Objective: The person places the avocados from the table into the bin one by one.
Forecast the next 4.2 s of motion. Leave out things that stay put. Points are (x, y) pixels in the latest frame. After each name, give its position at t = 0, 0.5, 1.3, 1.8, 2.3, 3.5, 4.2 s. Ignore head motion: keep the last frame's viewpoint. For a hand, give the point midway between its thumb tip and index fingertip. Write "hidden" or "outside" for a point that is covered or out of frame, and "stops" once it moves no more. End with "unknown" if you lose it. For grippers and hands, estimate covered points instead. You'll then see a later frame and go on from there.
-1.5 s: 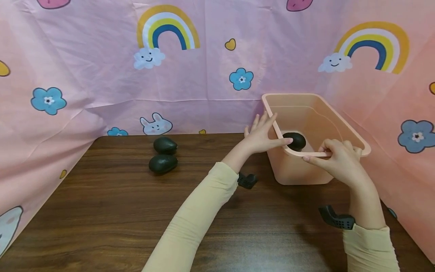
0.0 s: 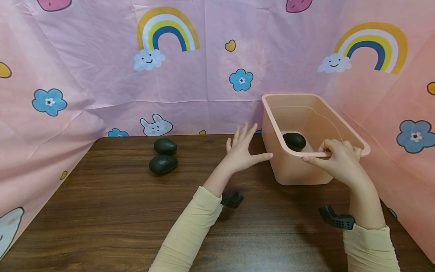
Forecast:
left hand: (257, 138) (252, 144) (244, 144) (233, 145) (220, 145) unknown

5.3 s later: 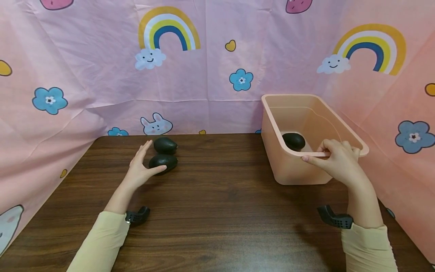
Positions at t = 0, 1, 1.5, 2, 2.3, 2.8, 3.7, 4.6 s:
dark green avocado: (163, 163) (163, 163) (163, 163) (162, 163) (161, 163) (159, 164) (157, 161) (155, 159)
left hand: (151, 152) (149, 157) (153, 159) (154, 160) (154, 161) (152, 161) (150, 159) (149, 156)

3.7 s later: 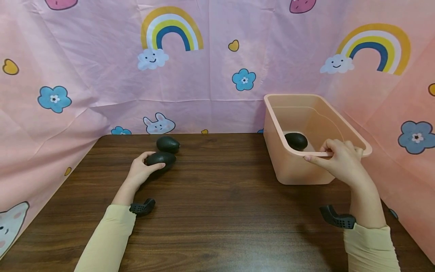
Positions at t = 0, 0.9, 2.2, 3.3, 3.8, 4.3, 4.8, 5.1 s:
dark green avocado: (160, 160) (159, 157) (168, 150) (181, 144) (190, 141) (199, 138) (206, 138) (211, 137)
left hand: (154, 158) (153, 155) (162, 149) (176, 143) (185, 140) (194, 137) (201, 136) (205, 136)

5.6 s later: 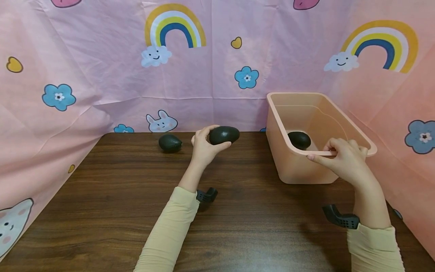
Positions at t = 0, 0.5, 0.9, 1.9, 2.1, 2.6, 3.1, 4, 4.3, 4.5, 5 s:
dark green avocado: (224, 135) (232, 134) (239, 135) (260, 136) (264, 135) (271, 132) (278, 131) (291, 125) stops
left hand: (218, 134) (227, 134) (234, 134) (255, 135) (258, 134) (265, 131) (272, 130) (287, 125) (287, 124) (288, 123) (291, 122)

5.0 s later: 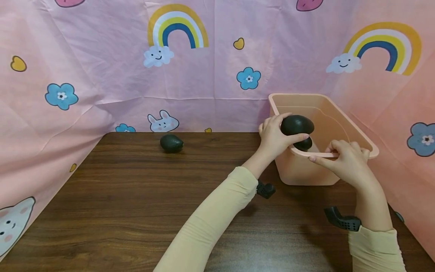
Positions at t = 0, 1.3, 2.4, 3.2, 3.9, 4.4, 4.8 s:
dark green avocado: (297, 126) hidden (312, 150) stops
left hand: (293, 124) (295, 130) (284, 132) (269, 133) (255, 137) (245, 138) (236, 136)

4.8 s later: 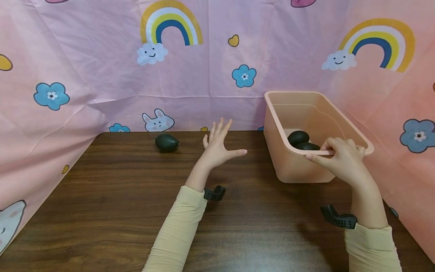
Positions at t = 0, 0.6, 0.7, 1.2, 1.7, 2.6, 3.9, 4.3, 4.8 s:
left hand: (232, 134) (216, 129) (213, 128) (198, 126) unknown

